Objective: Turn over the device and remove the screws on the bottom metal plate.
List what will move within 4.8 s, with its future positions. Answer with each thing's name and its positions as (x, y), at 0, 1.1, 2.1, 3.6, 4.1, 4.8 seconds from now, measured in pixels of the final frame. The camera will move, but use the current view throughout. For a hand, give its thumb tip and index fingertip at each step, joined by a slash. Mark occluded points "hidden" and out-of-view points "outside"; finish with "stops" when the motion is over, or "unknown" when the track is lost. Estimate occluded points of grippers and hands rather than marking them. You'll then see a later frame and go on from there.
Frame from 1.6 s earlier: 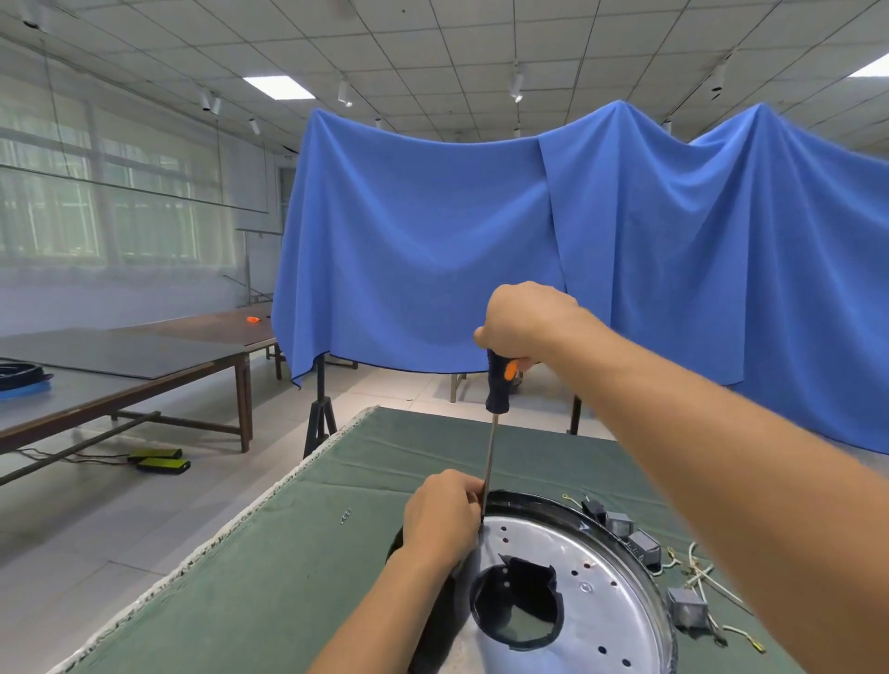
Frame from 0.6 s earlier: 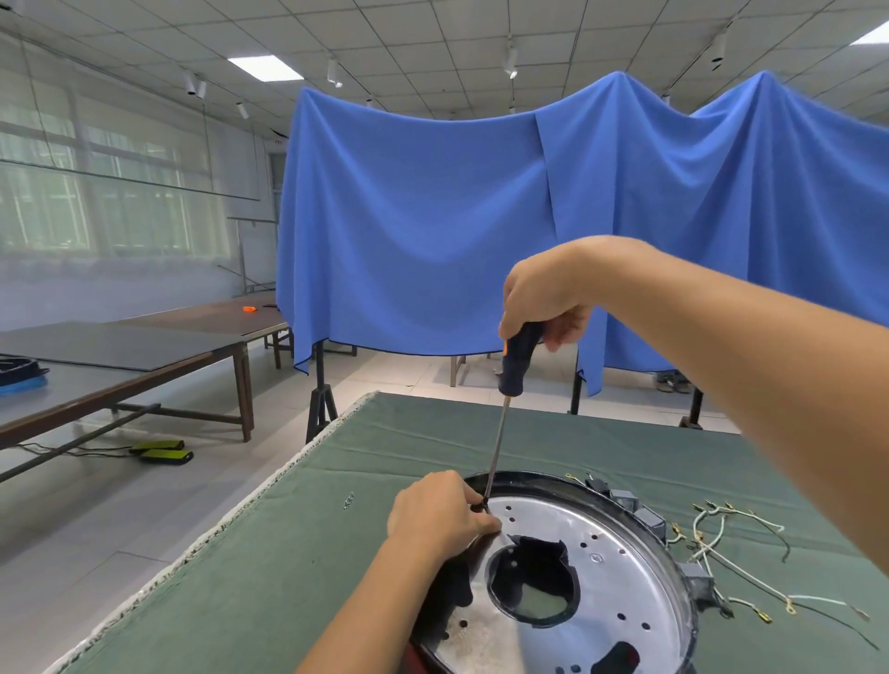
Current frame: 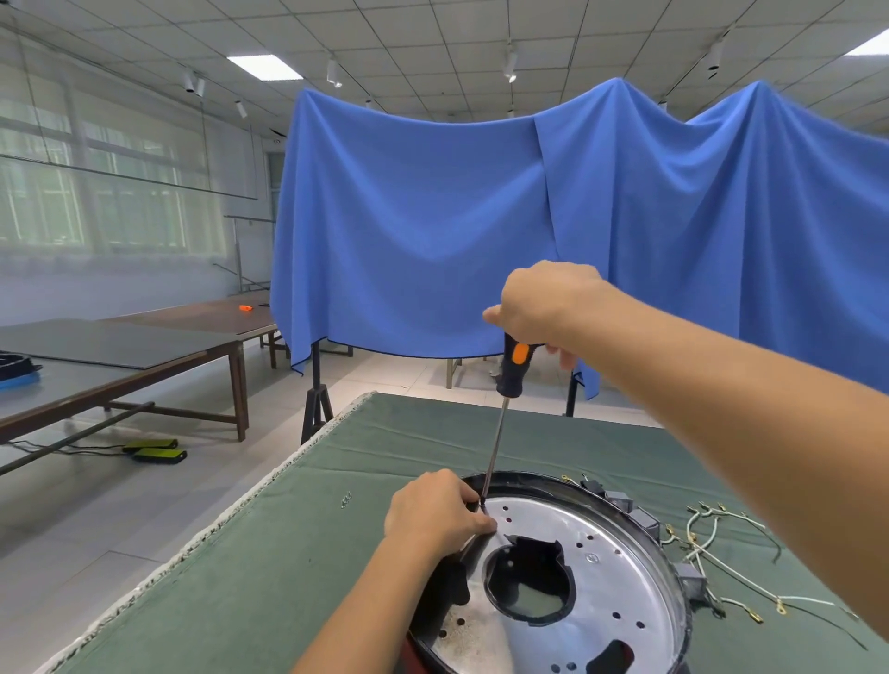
right hand: (504, 311)/(531, 324) (478, 315)/(522, 324) (503, 337)/(499, 335) (502, 319)/(553, 327) (514, 319)/(541, 331) (500, 319)/(537, 321)

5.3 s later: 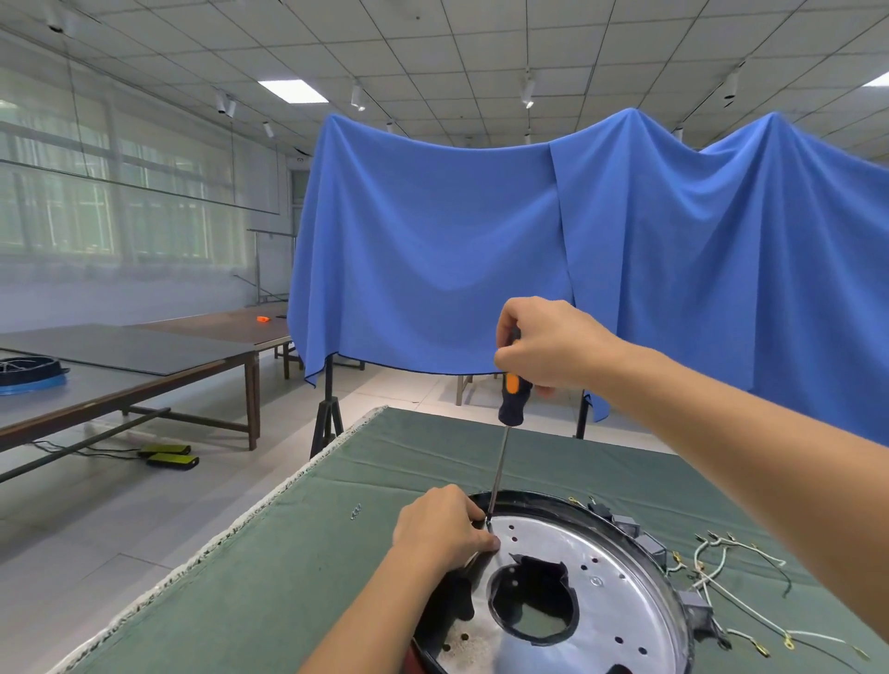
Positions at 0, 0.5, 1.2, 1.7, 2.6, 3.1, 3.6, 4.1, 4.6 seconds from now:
black and orange screwdriver: (510, 416) (512, 413) (521, 414) (528, 416) (533, 418) (549, 392) (531, 413) (528, 483) (522, 496)
left hand: (499, 534)/(483, 505) (499, 533)/(484, 506) (500, 533)/(484, 507) (500, 533)/(485, 506) (500, 534)/(484, 508) (500, 536)/(482, 510) (490, 517)/(486, 502) (487, 499)/(492, 498) (508, 508)/(500, 491)
right hand: (503, 354)/(499, 349) (502, 361)/(506, 352) (497, 344)/(525, 349) (522, 342)/(535, 346) (532, 348)/(535, 352) (555, 318)/(563, 321) (544, 367)/(555, 378) (535, 471)/(542, 470) (525, 512)/(529, 491)

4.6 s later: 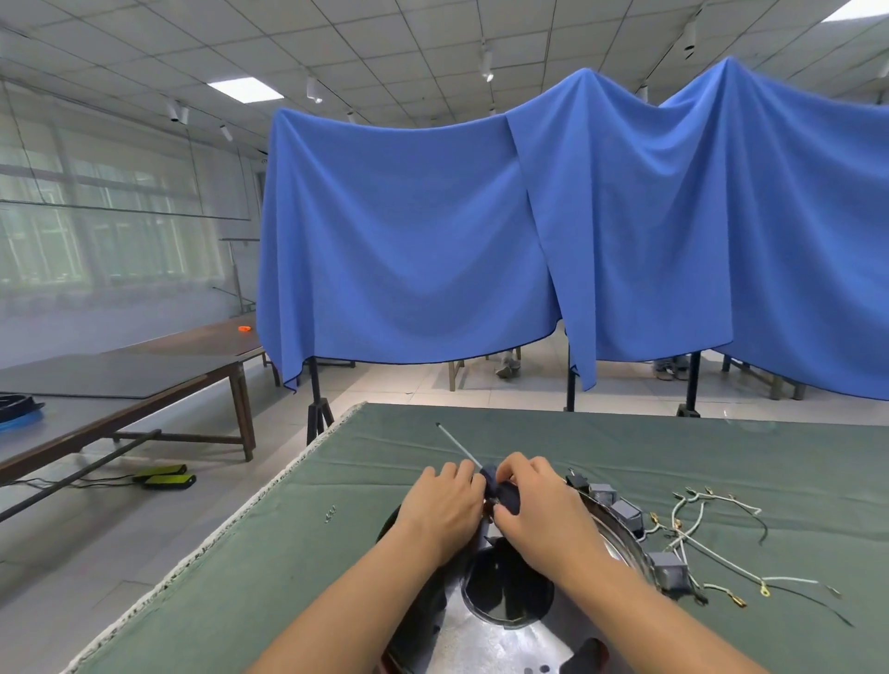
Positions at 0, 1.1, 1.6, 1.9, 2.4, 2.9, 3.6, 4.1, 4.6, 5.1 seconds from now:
black and orange screwdriver: (489, 479) (470, 482) (467, 482) (466, 482) (467, 481) (493, 455) (654, 525) (670, 540) (691, 565) (721, 601)
round perforated metal plate: (525, 586) (509, 593) (511, 590) (510, 590) (511, 589) (514, 601) (511, 587) (513, 587) (571, 524) (757, 579)
red plastic base ring: outside outside outside outside outside outside outside outside outside (485, 670)
left hand: (479, 492)/(471, 475) (342, 519)/(352, 528) (309, 514)/(315, 520) (316, 515)/(323, 518) (321, 515)/(318, 503) (398, 527)/(398, 540) (398, 532)/(406, 536) (401, 519)/(407, 530) (430, 459)/(429, 505) outside
right hand: (493, 495)/(496, 473) (472, 516)/(482, 486) (477, 515)/(482, 487) (476, 515)/(482, 486) (476, 514)/(484, 487) (514, 478)/(517, 462) (657, 527)/(668, 524) (688, 533)/(695, 545) (705, 579)/(702, 591) outside

